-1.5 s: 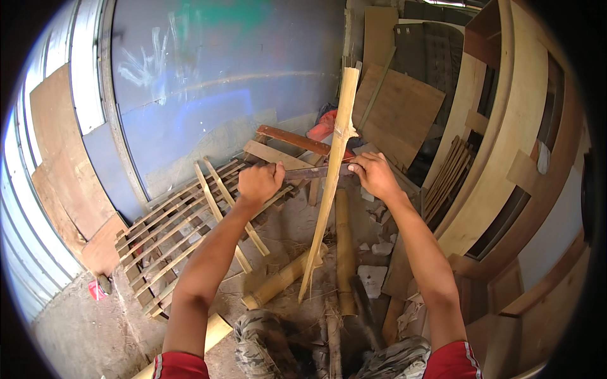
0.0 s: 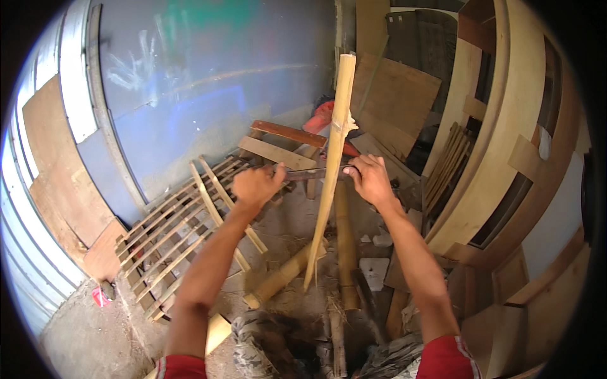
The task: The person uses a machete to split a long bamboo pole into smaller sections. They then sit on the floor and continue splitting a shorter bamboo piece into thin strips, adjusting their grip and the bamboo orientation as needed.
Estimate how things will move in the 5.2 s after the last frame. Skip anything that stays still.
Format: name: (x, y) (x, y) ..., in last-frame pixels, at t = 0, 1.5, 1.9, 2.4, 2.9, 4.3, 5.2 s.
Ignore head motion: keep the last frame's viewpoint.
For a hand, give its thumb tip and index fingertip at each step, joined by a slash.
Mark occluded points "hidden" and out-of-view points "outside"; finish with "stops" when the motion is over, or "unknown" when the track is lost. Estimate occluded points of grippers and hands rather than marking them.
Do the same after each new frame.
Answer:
partly split yellow bamboo slat: (332, 169) (336, 150) (341, 174) (359, 159) (350, 179) (317, 182) (317, 195)
dark steel machete: (305, 174) (305, 154) (313, 184) (323, 176) (329, 189) (325, 257) (335, 252)
left hand: (283, 169)/(269, 180) (287, 145)/(269, 160) (295, 179)/(281, 191) (306, 169)/(288, 184) (314, 196)/(292, 206) (293, 156)/(302, 173) (308, 144)/(310, 166)
right hand: (347, 176)/(351, 173) (352, 146)/(355, 143) (353, 181)/(358, 177) (370, 171)/(376, 166) (371, 179)/(380, 169) (308, 294)/(318, 295) (321, 279)/(327, 283)

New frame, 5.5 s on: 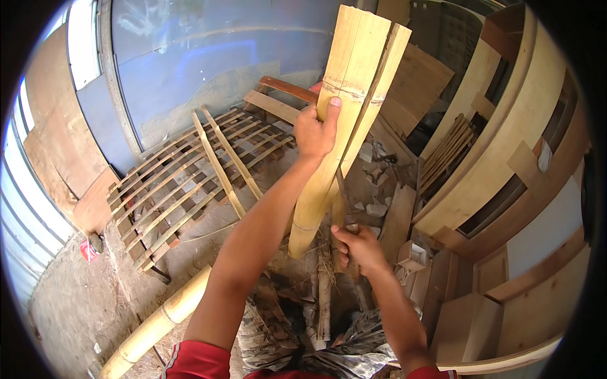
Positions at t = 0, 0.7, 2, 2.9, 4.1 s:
partly split yellow bamboo slat: (337, 144) (329, 140) (320, 136) (334, 134) (340, 139)
dark steel machete: (345, 204) (325, 214) (313, 210) (328, 204) (328, 215)
left hand: (336, 97)/(332, 114) (323, 97)/(318, 111) (307, 88)/(322, 106) (342, 86)/(331, 103) (353, 101)/(344, 101)
right hand: (334, 230)/(340, 238) (312, 231)/(321, 245) (292, 234)/(296, 235) (319, 223)/(323, 235) (314, 237)/(320, 243)

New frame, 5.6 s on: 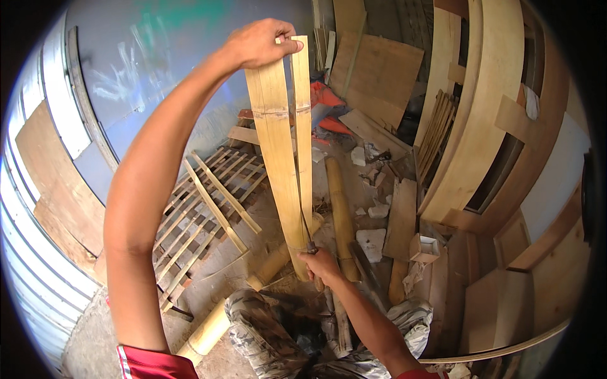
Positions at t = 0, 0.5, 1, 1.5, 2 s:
partly split yellow bamboo slat: (284, 161) (278, 166) (274, 166) (269, 158) (279, 163)
left hand: (300, 47)/(280, 46) (290, 46)/(276, 47) (292, 45)/(279, 47) (289, 49)/(276, 49) (235, 133)/(216, 131)
right hand: (298, 254)/(308, 265) (305, 255)/(320, 256) (301, 263)/(308, 267) (298, 263)/(305, 265) (299, 256)/(306, 259)

